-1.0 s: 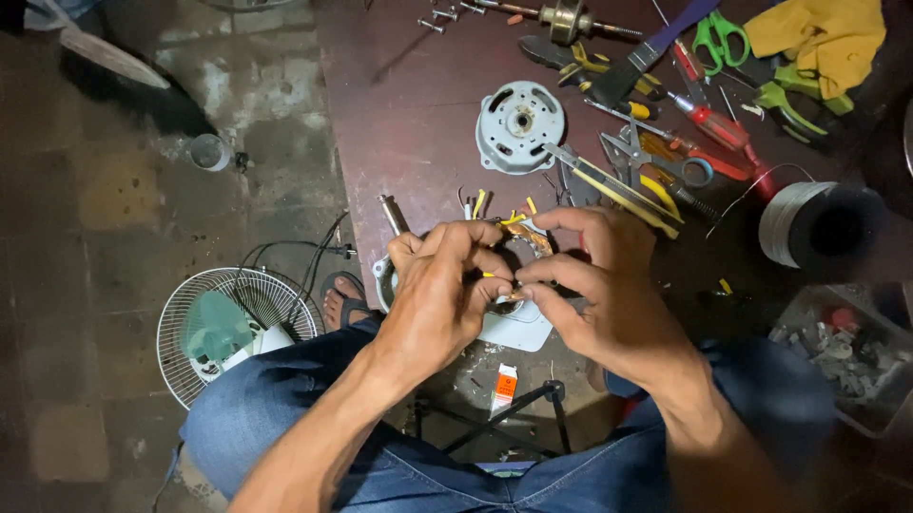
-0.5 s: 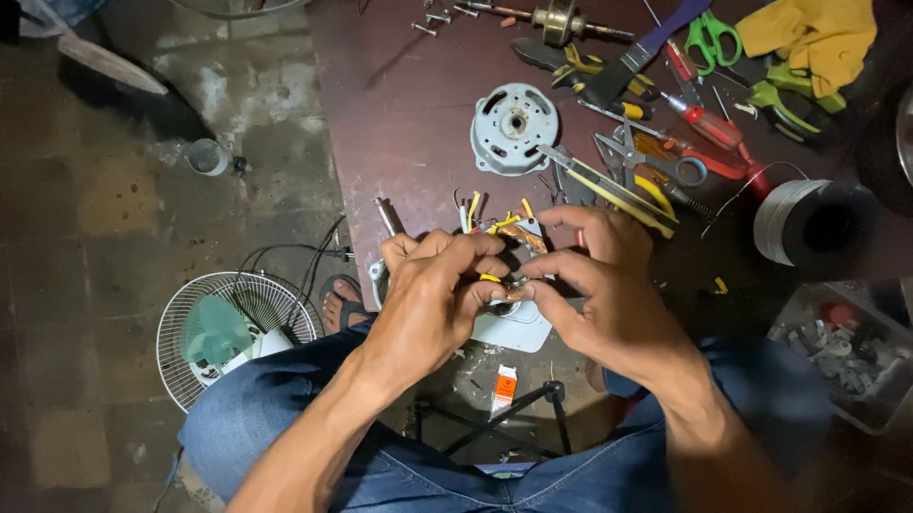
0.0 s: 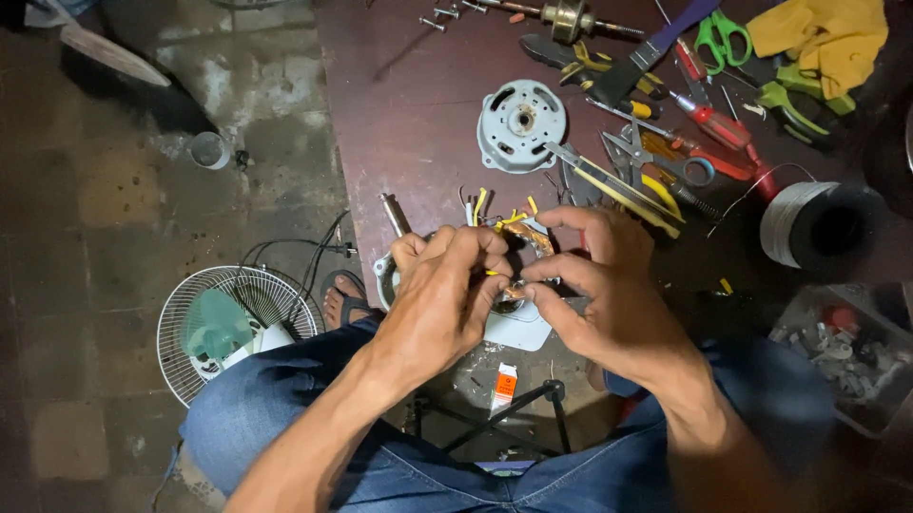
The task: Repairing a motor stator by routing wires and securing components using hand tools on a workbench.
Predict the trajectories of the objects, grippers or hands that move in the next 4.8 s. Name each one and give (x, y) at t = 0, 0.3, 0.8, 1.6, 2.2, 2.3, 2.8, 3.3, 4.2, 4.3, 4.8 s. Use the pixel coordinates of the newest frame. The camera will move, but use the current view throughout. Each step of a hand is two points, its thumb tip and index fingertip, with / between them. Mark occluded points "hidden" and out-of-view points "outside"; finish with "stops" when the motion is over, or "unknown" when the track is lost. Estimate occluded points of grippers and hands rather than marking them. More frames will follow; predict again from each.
right hand: (533, 292)/(530, 289) (521, 295)/(525, 284) (529, 301)/(527, 297) (516, 285)/(529, 285) (516, 290)/(524, 284) (529, 293)/(531, 281) (495, 292)/(528, 292) (521, 285)/(522, 281) (519, 289)/(528, 284) (513, 289)/(529, 284) (526, 294)/(535, 285)

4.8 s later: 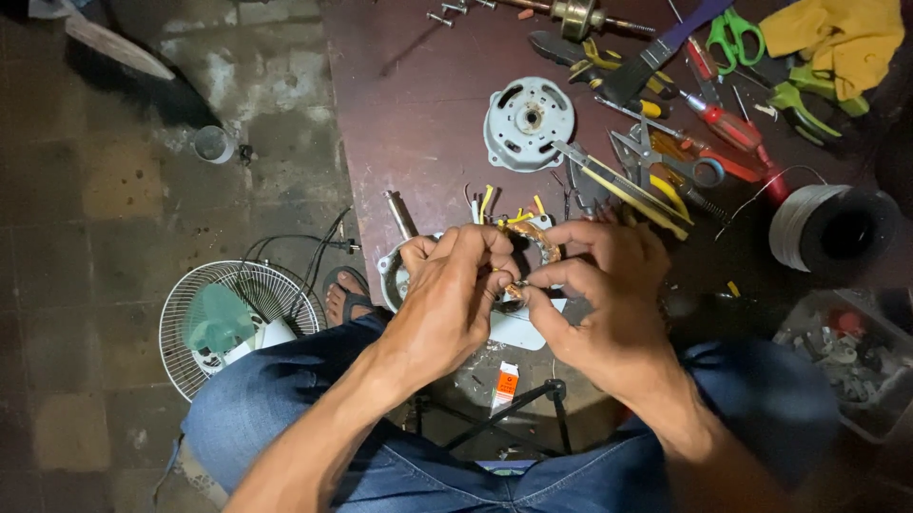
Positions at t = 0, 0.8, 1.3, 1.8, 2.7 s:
left hand: (488, 284)/(505, 261) (502, 279)/(502, 262) (478, 296)/(501, 277) (503, 277)/(497, 277) (504, 274)/(499, 275)

